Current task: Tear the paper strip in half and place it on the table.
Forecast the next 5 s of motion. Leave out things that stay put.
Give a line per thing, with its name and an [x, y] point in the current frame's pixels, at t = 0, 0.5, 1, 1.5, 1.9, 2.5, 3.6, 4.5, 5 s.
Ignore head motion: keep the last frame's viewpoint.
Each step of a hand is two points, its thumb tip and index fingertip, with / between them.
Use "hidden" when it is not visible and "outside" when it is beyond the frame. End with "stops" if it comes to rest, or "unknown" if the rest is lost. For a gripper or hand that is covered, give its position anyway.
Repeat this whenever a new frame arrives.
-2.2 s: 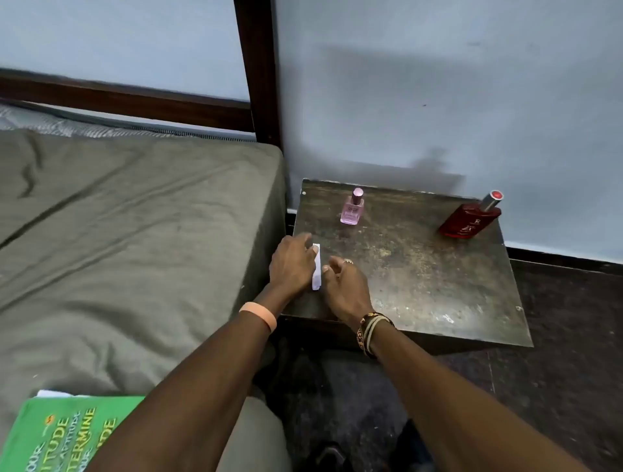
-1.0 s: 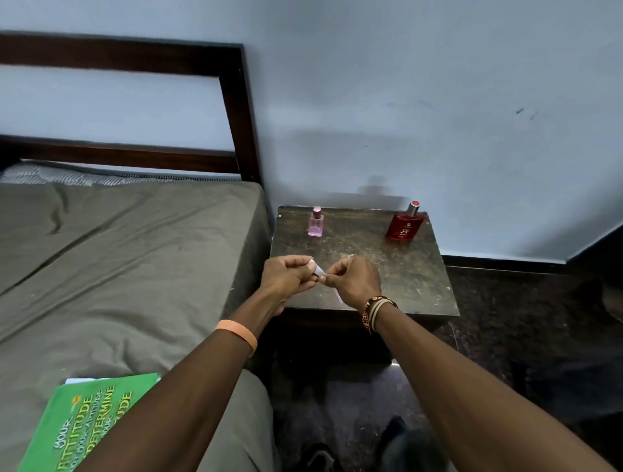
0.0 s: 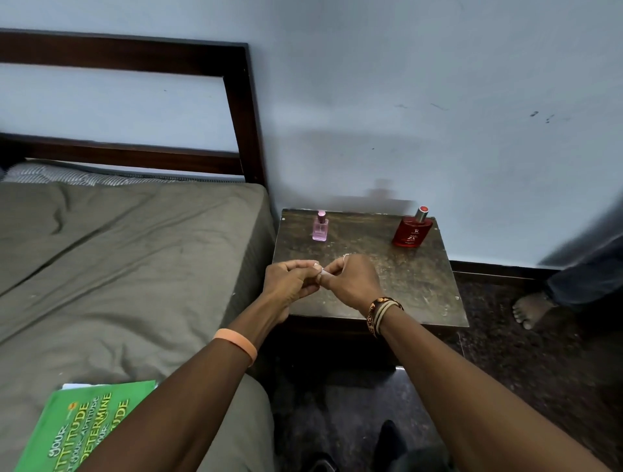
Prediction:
single white paper strip: hidden hidden hidden hidden hidden [328, 289] [378, 287] [367, 288] [365, 290]
left hand: [320, 269]/[319, 266] [315, 269]/[314, 267] [314, 275]/[315, 274] [313, 273]/[314, 271] [307, 276]/[312, 276] [299, 270]/[301, 268] [376, 270]/[377, 271] [372, 272]/[365, 267] [370, 274]/[369, 273]
right hand: [315, 272]/[322, 282] [309, 269]/[317, 281] [313, 279]/[316, 287] [309, 275]/[315, 281] [311, 275]/[313, 286] [325, 269]/[323, 269] [375, 298]/[385, 293] [366, 298]/[372, 300] [367, 299]/[370, 301]

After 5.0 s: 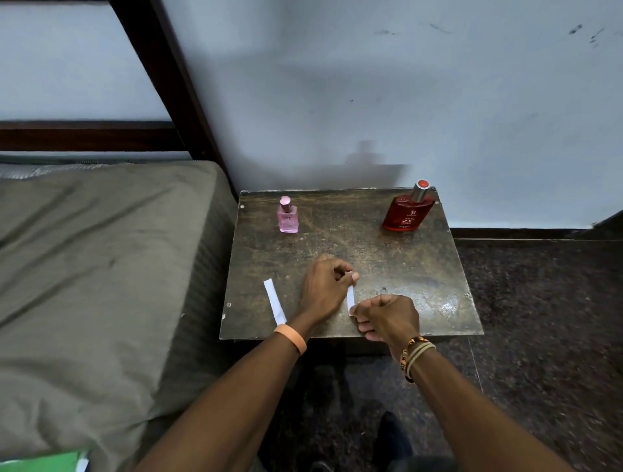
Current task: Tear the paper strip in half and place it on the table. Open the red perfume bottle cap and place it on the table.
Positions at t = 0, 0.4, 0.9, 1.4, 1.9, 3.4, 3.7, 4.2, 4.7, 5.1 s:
red perfume bottle: [407, 213] [407, 213] [407, 213] [407, 213] [409, 216] [426, 291] [431, 292] stops
silver perfume cap with red top: [421, 189] [421, 189] [421, 189] [421, 189] [421, 194] [449, 278] [454, 282] stops
right hand: [353, 311]/[357, 314] [368, 302]/[372, 307] [404, 267]/[412, 262] [417, 237]/[453, 228] [404, 225]/[419, 206] [423, 297]/[425, 295] [421, 295]/[427, 293] [421, 294]/[427, 294] [418, 294]/[425, 295] [414, 292]/[425, 294]

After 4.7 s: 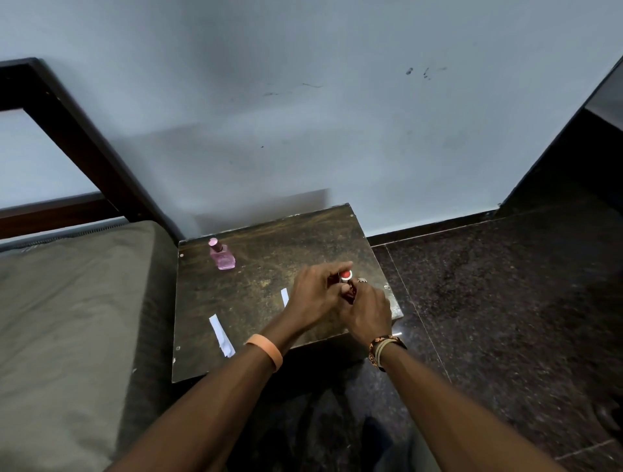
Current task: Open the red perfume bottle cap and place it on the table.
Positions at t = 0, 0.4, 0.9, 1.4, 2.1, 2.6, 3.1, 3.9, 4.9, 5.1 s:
left hand: [347, 285]/[349, 257] [345, 283]/[350, 266] [353, 285]/[350, 272] [347, 283]/[356, 256] [344, 283]/[349, 257] [359, 283]/[360, 267] [346, 297]/[354, 277] [344, 291]/[356, 266] [348, 282]/[353, 266] [347, 285]/[355, 256]
right hand: [337, 294]/[343, 294] [333, 294]/[343, 293] [339, 296]/[344, 295] [338, 294]/[344, 292] [335, 295]/[342, 293] [339, 292]/[345, 286] [340, 291]/[350, 282] [343, 296]/[344, 291] [339, 296]/[344, 299] [341, 297]/[344, 297]

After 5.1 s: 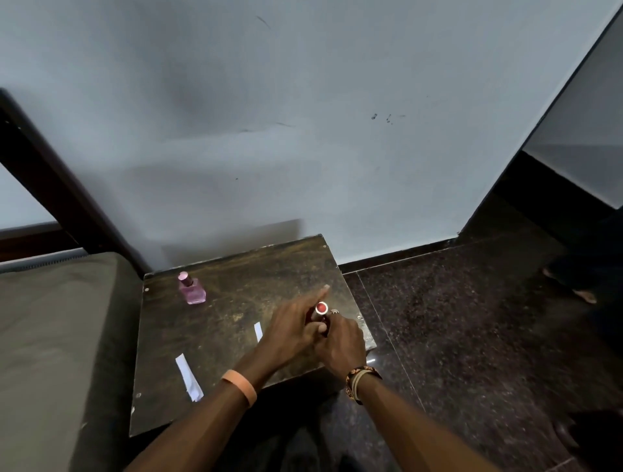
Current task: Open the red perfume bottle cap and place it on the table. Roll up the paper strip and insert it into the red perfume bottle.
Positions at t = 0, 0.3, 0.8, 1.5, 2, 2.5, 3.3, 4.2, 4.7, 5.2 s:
single white paper strip: [259, 332] [259, 332] [259, 332] [259, 332] [259, 332] [259, 332] [259, 332] [262, 335] [258, 330] [295, 344]
silver perfume cap with red top: [321, 309] [319, 304] [306, 298] [210, 309] [149, 336] [158, 341] stops
left hand: [321, 319]/[328, 289] [326, 313]/[324, 301] [317, 314]/[312, 289] [222, 324]/[211, 300] [154, 349]/[150, 330] [151, 359]/[135, 326] [241, 337]/[246, 336] [258, 326]/[256, 328] [254, 319]/[252, 320] [285, 320]/[282, 323]
right hand: [315, 331]/[318, 331] [309, 330]/[315, 328] [304, 332]/[316, 313] [222, 325]/[203, 303] [156, 348]/[139, 336] [182, 342]/[174, 321] [281, 345]/[269, 335] [260, 338]/[261, 339] [247, 329]/[250, 332] [311, 341]/[323, 311]

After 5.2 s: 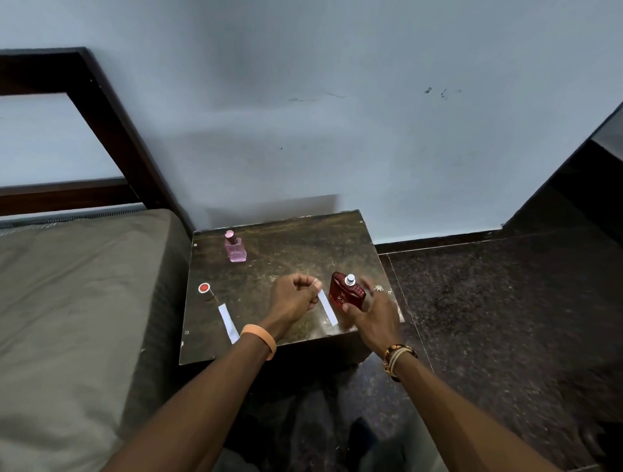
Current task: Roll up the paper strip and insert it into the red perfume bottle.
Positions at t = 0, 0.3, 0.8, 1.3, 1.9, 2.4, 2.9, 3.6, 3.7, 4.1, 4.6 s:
single white paper strip: [327, 307] [330, 298] [325, 299] [293, 273] [289, 271] [287, 274] [285, 268] [310, 321] [310, 315] [329, 298] [344, 294]
red perfume bottle: [347, 293] [340, 280] [339, 269] [352, 302] [303, 314] [306, 328] [305, 333] [327, 304] [327, 299] [341, 280] [357, 277]
left hand: [319, 284]/[317, 287] [321, 276]/[320, 281] [315, 271]/[319, 274] [286, 238]/[285, 236] [283, 238]/[277, 237] [278, 241]/[275, 236] [278, 241]/[275, 236] [312, 289]/[311, 287] [311, 285]/[310, 284] [326, 276]/[326, 275] [344, 275]/[344, 273]
right hand: [342, 306]/[356, 281] [331, 286]/[336, 276] [334, 260]/[337, 231] [330, 292]/[344, 212] [293, 329]/[282, 254] [296, 340]/[290, 271] [291, 340]/[287, 265] [311, 300]/[321, 261] [314, 297]/[326, 258] [332, 285]/[334, 275] [347, 284]/[347, 269]

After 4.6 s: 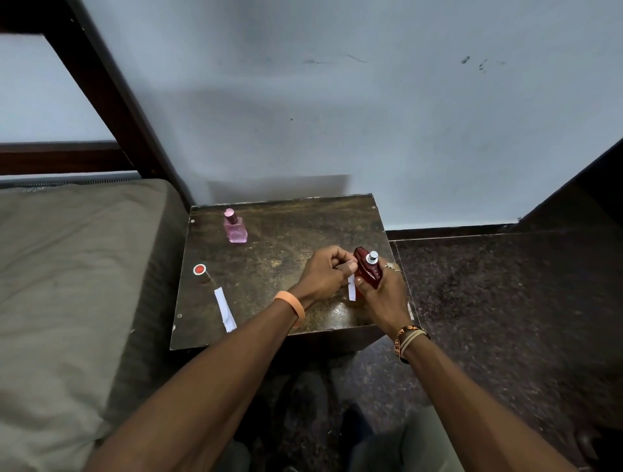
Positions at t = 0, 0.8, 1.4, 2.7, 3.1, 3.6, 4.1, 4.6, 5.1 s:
single white paper strip: [351, 287] [324, 301] [280, 319] [256, 287] [282, 281] [286, 288] [253, 307] [244, 311] [248, 332]
red perfume bottle: [368, 271] [358, 310] [358, 310] [358, 310] [358, 310] [358, 310] [358, 310] [358, 310] hidden
left hand: [352, 266]/[354, 265] [330, 278]/[326, 272] [286, 317]/[278, 283] [243, 279]/[241, 279] [242, 276]/[241, 277] [242, 279]/[241, 278] [241, 278]/[240, 281] stops
right hand: [356, 276]/[357, 260] [356, 277]/[362, 265] [297, 283]/[297, 307] [287, 251]/[276, 268] [279, 285]/[273, 301] [287, 280]/[286, 306] [273, 280]/[268, 303] [263, 278]/[258, 294] [259, 295]/[259, 312]

